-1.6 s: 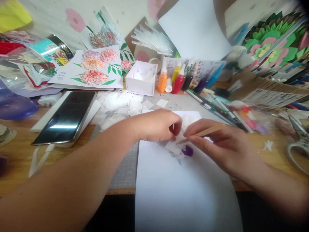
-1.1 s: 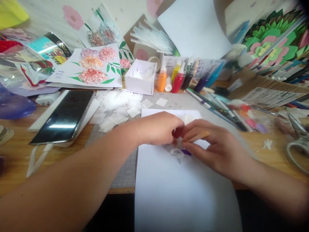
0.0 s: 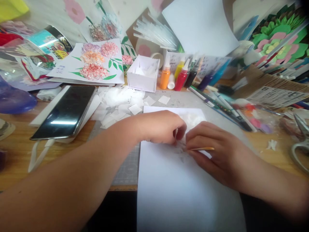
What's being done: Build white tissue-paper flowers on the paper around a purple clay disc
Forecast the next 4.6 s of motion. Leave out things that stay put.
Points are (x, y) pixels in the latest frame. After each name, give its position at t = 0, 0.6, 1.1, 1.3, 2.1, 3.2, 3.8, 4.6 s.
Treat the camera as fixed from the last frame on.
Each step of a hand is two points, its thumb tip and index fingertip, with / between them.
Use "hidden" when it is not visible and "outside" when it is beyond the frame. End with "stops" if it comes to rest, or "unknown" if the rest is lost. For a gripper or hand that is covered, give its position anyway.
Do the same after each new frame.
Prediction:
wooden sculpting stick: (200, 149) (216, 143) (211, 141) (204, 137) (222, 129) (221, 114) (206, 88) (227, 124)
white tissue square: (164, 99) (164, 99) (164, 99) (164, 99) (164, 99) (164, 97) (177, 103) (199, 135)
left hand: (171, 143)/(178, 142) (169, 146)/(173, 151) (169, 152)/(179, 155) (169, 152)/(179, 155) (156, 102)/(158, 97) (162, 99)/(162, 101) (182, 99)/(178, 104) (176, 149)/(185, 155)
right hand: (191, 150)/(188, 156) (199, 145)/(196, 147) (200, 145)/(196, 148) (196, 139)/(193, 141) (211, 132)/(208, 135) (212, 115)/(211, 118) (193, 93)/(198, 101) (215, 126)/(214, 131)

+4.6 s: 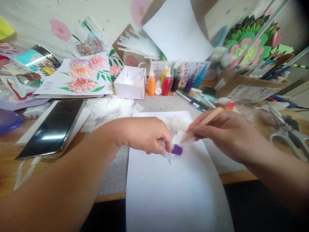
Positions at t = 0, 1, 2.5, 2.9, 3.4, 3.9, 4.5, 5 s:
wooden sculpting stick: (202, 124) (185, 139) (183, 133) (178, 134) (177, 131) (185, 128) (186, 146) (185, 138)
white tissue square: (179, 137) (165, 148) (174, 152) (170, 154) (169, 150) (166, 148) (167, 155) (169, 152)
left hand: (163, 153)/(172, 157) (156, 142)/(160, 142) (160, 155)/(159, 162) (156, 159)/(161, 164) (161, 147)/(167, 138) (159, 142)/(161, 139) (160, 142)/(161, 137) (163, 146)/(163, 145)
right hand: (192, 127)/(193, 131) (176, 147)/(174, 151) (175, 135)/(174, 138) (170, 141)/(171, 145) (168, 138)/(172, 142) (175, 133)/(182, 138) (177, 152)/(177, 156) (177, 144)/(177, 148)

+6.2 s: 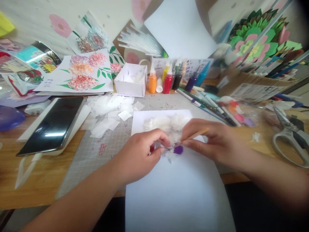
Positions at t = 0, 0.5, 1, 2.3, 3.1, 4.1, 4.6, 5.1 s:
wooden sculpting stick: (192, 137) (187, 131) (173, 101) (177, 127) (172, 135) (180, 108) (121, 90) (128, 84)
white tissue square: (139, 106) (139, 106) (139, 106) (167, 145) (167, 150) hidden hidden hidden
left hand: (160, 149)/(169, 147) (157, 148)/(172, 153) (155, 155)/(174, 156) (151, 155)/(174, 158) (155, 153)/(173, 159) (150, 160)/(160, 170) (150, 162)/(160, 168) (150, 162)/(160, 167)
right hand: (184, 142)/(184, 146) (179, 135)/(181, 139) (163, 104)/(166, 111) (172, 136)/(175, 142) (168, 141)/(170, 148) (172, 111)/(174, 117) (114, 92)/(119, 94) (123, 90)/(121, 93)

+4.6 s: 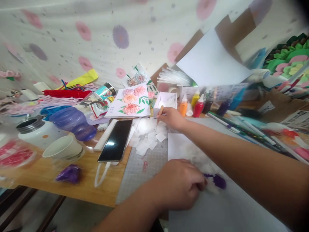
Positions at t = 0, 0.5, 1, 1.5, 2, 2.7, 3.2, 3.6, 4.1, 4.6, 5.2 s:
wooden sculpting stick: (160, 114) (169, 112) (212, 152) (210, 154) (207, 157) (234, 156) (245, 190) (240, 179) (241, 171) (233, 172) (236, 177)
white tissue square: hidden (166, 125) (205, 172) (206, 176) (206, 177) (207, 178) (208, 182) (208, 180) hidden hidden hidden
left hand: (192, 188)/(203, 197) (191, 187)/(203, 196) (190, 182)/(206, 196) (189, 177)/(207, 180) (189, 177)/(209, 182) (189, 176)/(210, 173) (189, 174)/(207, 180) (190, 174)/(206, 177) (193, 180)/(216, 187) stops
right hand: (155, 116)/(157, 117) (164, 116)/(163, 118) (208, 158)/(211, 164) (209, 163)/(214, 170) (205, 165)/(209, 171) (225, 162)/(233, 170) (236, 193)/(230, 194) (229, 181)/(225, 182) (233, 174)/(234, 178) (225, 177)/(224, 181) (229, 183)/(228, 188)

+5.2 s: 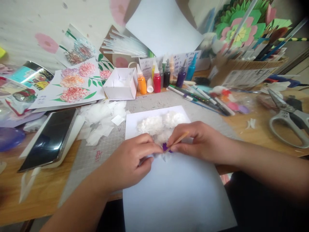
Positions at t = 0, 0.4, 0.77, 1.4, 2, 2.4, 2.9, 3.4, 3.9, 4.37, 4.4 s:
wooden sculpting stick: (178, 141) (179, 141) (177, 138) (173, 141) (170, 141) (172, 141) (173, 142) (175, 141) (179, 138) (192, 182) (191, 181)
left hand: (148, 157)/(166, 155) (147, 156)/(164, 154) (152, 163)/(167, 160) (143, 147)/(151, 146) (115, 137)/(114, 129) (115, 120)/(116, 117) (138, 138)/(138, 140) (142, 147)/(140, 151) (163, 155)/(166, 159) (160, 151)/(165, 155) (160, 151)/(165, 155)
right hand: (171, 148)/(171, 152) (173, 148)/(173, 152) (170, 147)/(171, 151) (169, 150)/(169, 154) (168, 144)/(173, 149) (167, 144)/(172, 149) (171, 143)/(174, 148) (173, 145)/(175, 149) (175, 143)/(179, 148) (191, 177)/(178, 174) (190, 177)/(177, 173)

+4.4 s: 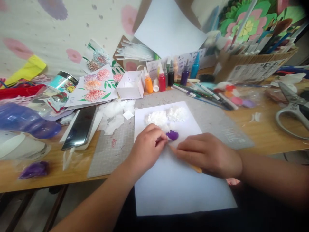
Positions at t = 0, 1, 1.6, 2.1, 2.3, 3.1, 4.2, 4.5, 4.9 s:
wooden sculpting stick: (187, 161) (183, 167) (204, 149) (228, 127) (225, 133) (222, 131) (205, 125) (199, 113) (185, 120)
white tissue square: (128, 115) (128, 115) (128, 115) (128, 116) (129, 126) stops
white tissue square: hidden hidden hidden hidden hidden (130, 110) (138, 113) (165, 129) (169, 134)
left hand: (164, 140)/(167, 143) (161, 142)/(169, 137) (116, 130)/(116, 124) (123, 114)/(123, 117) (125, 120)/(124, 124) (127, 112)/(125, 115) (138, 108)/(136, 111) (168, 121)/(163, 124) (171, 128)/(169, 131)
right hand: (187, 157)/(176, 156) (182, 163)/(177, 160) unknown

